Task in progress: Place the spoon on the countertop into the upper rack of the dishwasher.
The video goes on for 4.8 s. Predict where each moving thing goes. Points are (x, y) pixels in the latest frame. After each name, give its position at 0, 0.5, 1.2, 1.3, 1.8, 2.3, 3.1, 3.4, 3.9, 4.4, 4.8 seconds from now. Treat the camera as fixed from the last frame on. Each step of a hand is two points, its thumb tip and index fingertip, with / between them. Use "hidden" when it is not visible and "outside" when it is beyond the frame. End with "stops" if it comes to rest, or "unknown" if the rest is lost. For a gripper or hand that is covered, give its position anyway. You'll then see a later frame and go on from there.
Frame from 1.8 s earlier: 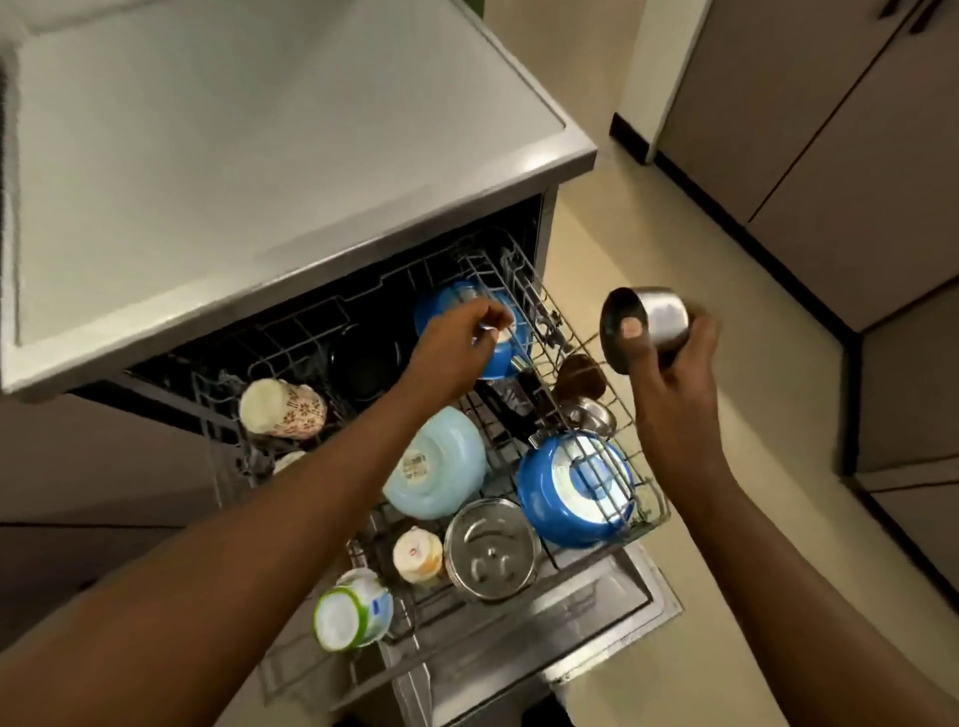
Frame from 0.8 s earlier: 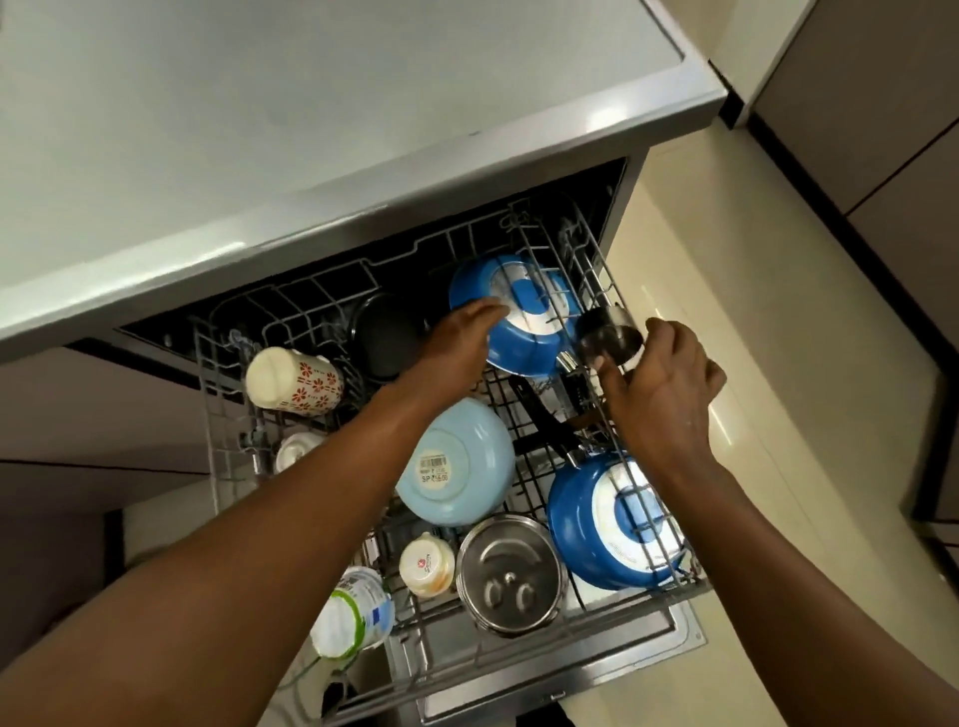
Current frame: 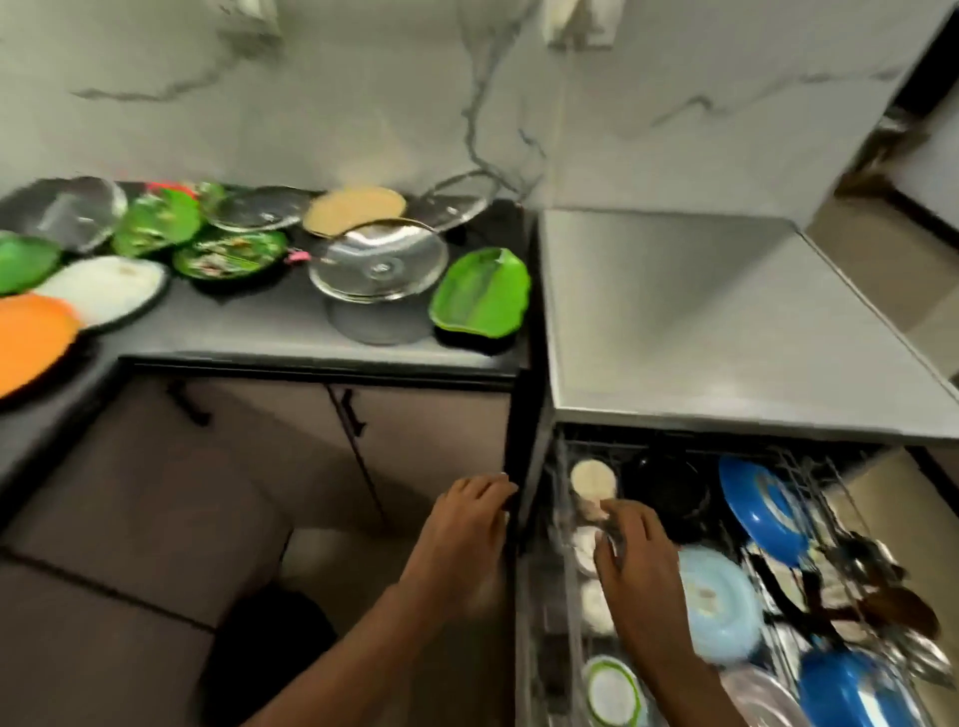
steel ladle spoon: hidden outside outside outside outside outside outside outside outside (102, 105) (271, 175)
left hand: (500, 516)/(513, 485) (214, 401)/(221, 362) (173, 273)/(167, 249) (153, 271)/(146, 248) (40, 251)/(16, 243) (32, 270)/outside (38, 286)/outside (37, 284)/outside (24, 256)/(8, 260) (103, 244)/(88, 241) (212, 307)/(197, 285)
right hand: (600, 537)/(598, 513) (345, 408)/(341, 370) (259, 261)/(247, 228) (249, 257)/(235, 224) (149, 234)/(128, 208) (23, 218)/(2, 205) outside outside outside (98, 76)/(102, 69) (272, 130)/(279, 133)

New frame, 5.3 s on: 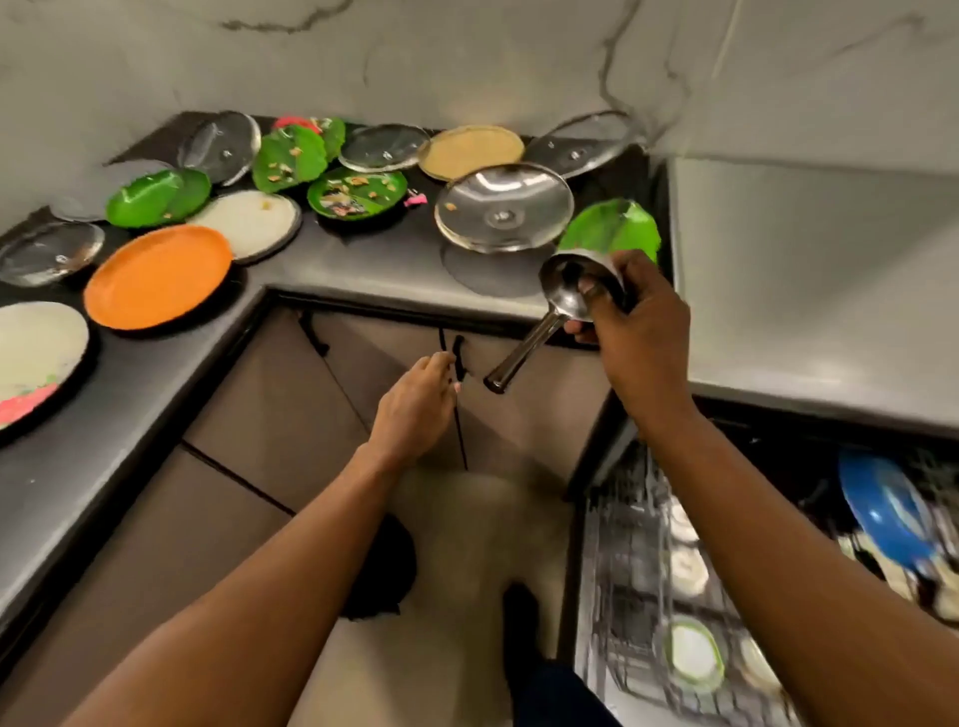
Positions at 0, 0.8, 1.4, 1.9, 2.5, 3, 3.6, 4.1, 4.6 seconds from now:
steel ladle spoon: (562, 304) outside outside outside outside outside outside outside hidden
upper dishwasher wire rack: (779, 585) (779, 585) (801, 564) (798, 565) (802, 572) (817, 569) (833, 574) stops
left hand: (455, 383)/(452, 355) (762, 679)/(757, 665) outside outside outside outside outside outside unknown
right hand: (586, 275)/(590, 272) outside outside outside outside outside outside outside unknown

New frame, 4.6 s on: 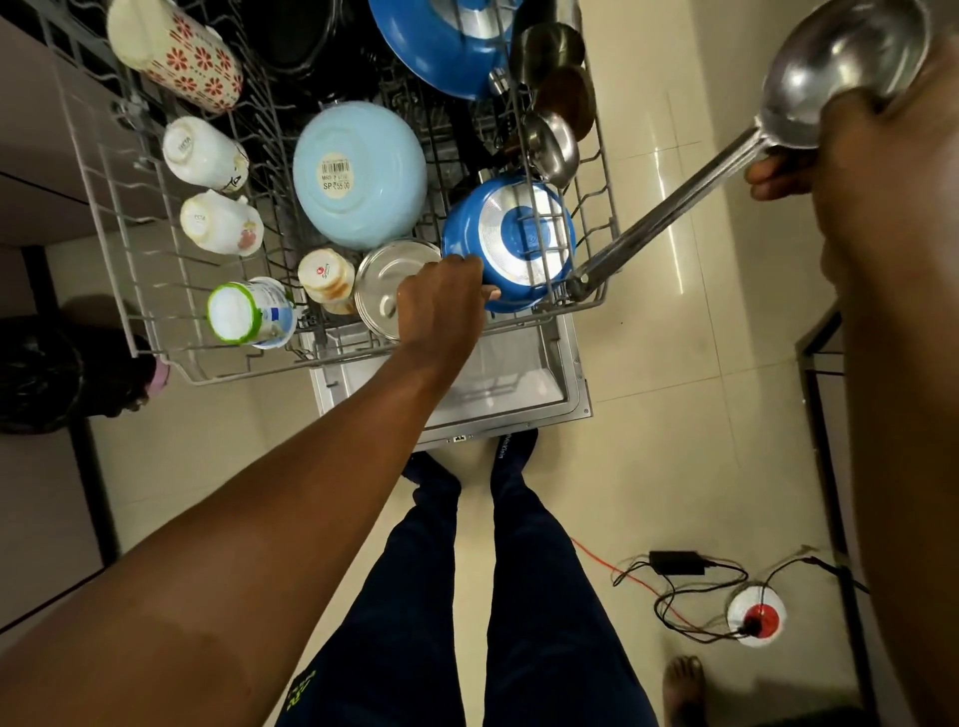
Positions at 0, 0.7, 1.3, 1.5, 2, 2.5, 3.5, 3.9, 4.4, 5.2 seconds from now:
steel ladle spoon: hidden hidden hidden (660, 136) (584, 257) outside stops
blue saucepan: hidden hidden hidden (489, 237) (494, 239) outside stops
upper dishwasher wire rack: (357, 147) (357, 147) (357, 147) (357, 147) (357, 147) (347, 138) (325, 20) outside outside outside

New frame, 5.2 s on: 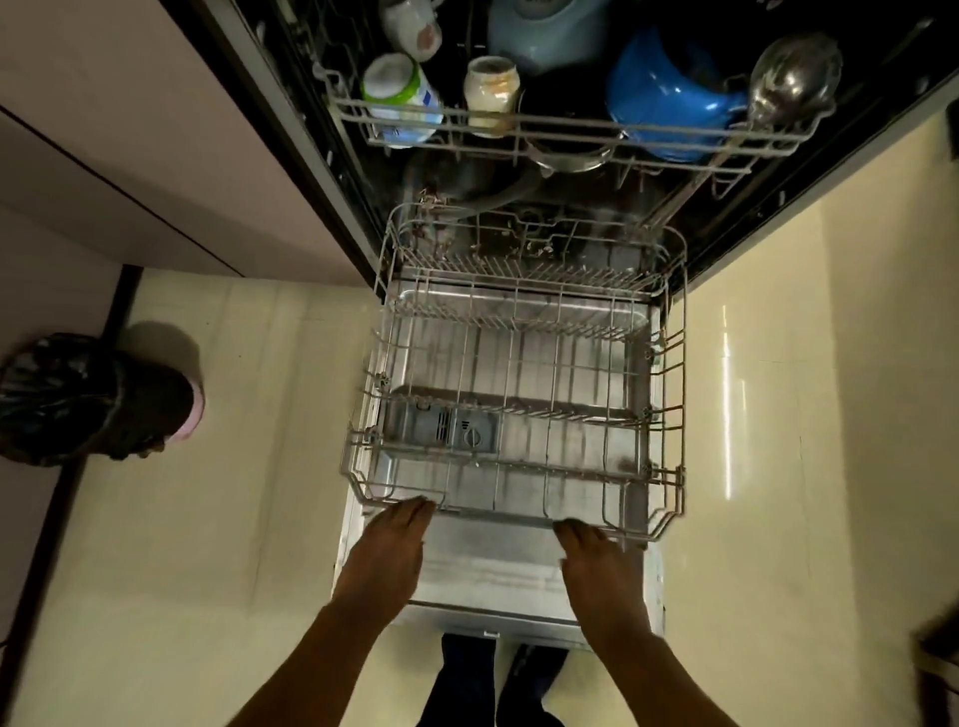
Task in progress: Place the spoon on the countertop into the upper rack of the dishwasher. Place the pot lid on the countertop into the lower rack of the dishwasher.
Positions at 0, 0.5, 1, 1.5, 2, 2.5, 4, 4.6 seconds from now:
lower dishwasher wire rack: (521, 375) (518, 418) (515, 428) (480, 424) stops
left hand: (414, 565)/(428, 514) (446, 569)/(452, 540) (434, 606)/(435, 556) (316, 613)/(334, 562) unknown
right hand: (568, 593)/(552, 540) (532, 570)/(536, 564) (515, 605)/(524, 553) (422, 618)/(416, 576) outside outside outside unknown

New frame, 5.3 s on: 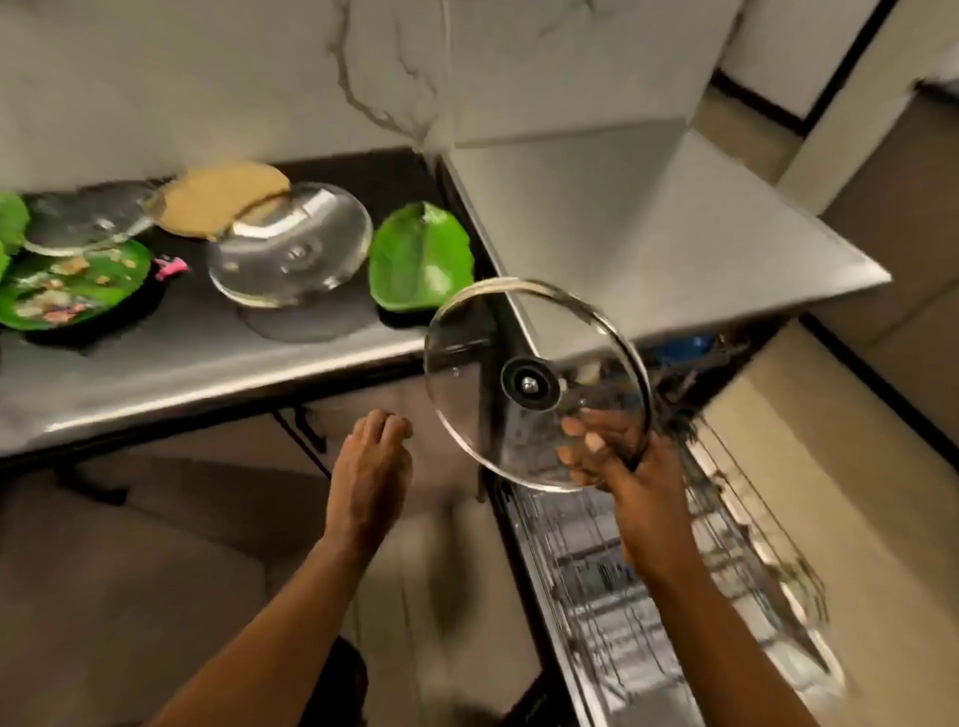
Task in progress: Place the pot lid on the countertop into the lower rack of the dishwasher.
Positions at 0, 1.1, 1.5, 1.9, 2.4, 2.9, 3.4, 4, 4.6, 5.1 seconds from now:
glass pot lid with black knob: (535, 384) (668, 487) (642, 469) stops
large steel-rimmed glass pot lid: (291, 246) (291, 246) (291, 246) (291, 246) (291, 246) (291, 246) (291, 246) (291, 246) (282, 234) (272, 199)
left hand: (392, 454)/(403, 437) (588, 542)/(558, 513) (583, 546)/(559, 510) (585, 544)/(561, 510) (587, 562)/(578, 530) (367, 487)/(351, 433) (131, 390)/(88, 342) (266, 326)/(194, 282) (286, 369)/(240, 296) (288, 367)/(236, 302)
right hand: (593, 439)/(585, 423) (688, 514)/(696, 501) (663, 485)/(669, 470) (660, 508)/(691, 496) (630, 632)/(637, 600) (553, 607)/(558, 553) (365, 435)/(363, 394) (340, 213)/(361, 185) (322, 229)/(326, 229) (307, 196)/(298, 186)

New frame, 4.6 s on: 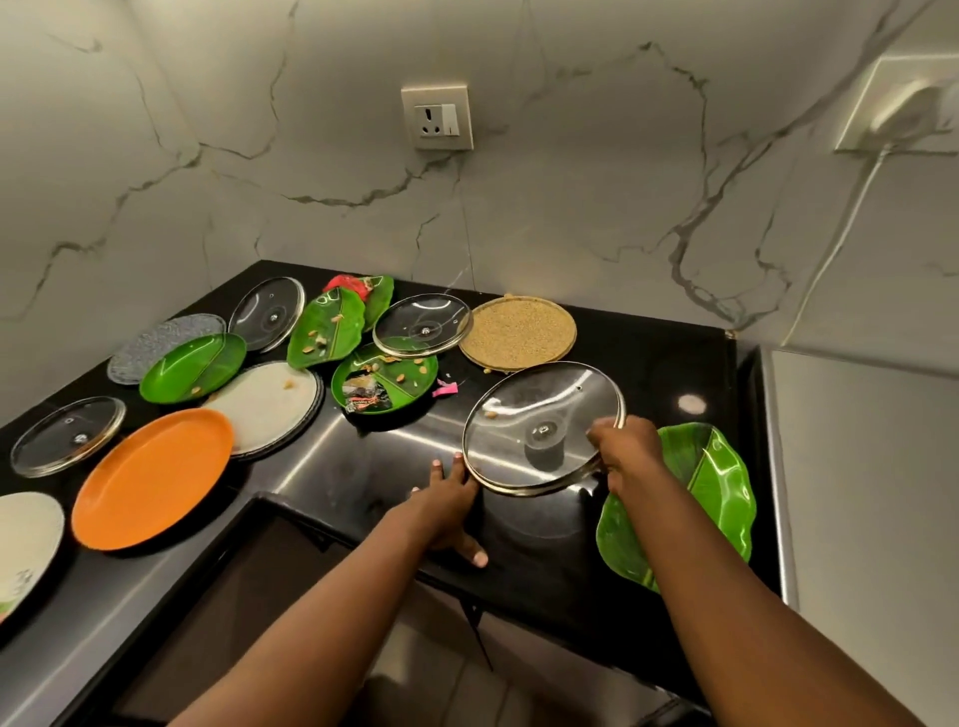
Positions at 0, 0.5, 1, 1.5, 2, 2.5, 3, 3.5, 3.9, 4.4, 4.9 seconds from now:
large steel-rimmed glass pot lid: (544, 427) (548, 412) (499, 310) outside outside outside outside outside outside outside outside
left hand: (479, 566)/(481, 459) (482, 562)/(476, 460) (484, 558)/(473, 467) (488, 711)/(501, 667) outside outside outside outside outside stops
right hand: (584, 436)/(588, 433) (584, 415)/(580, 403) (587, 354)/(585, 295) outside outside outside outside outside outside outside outside

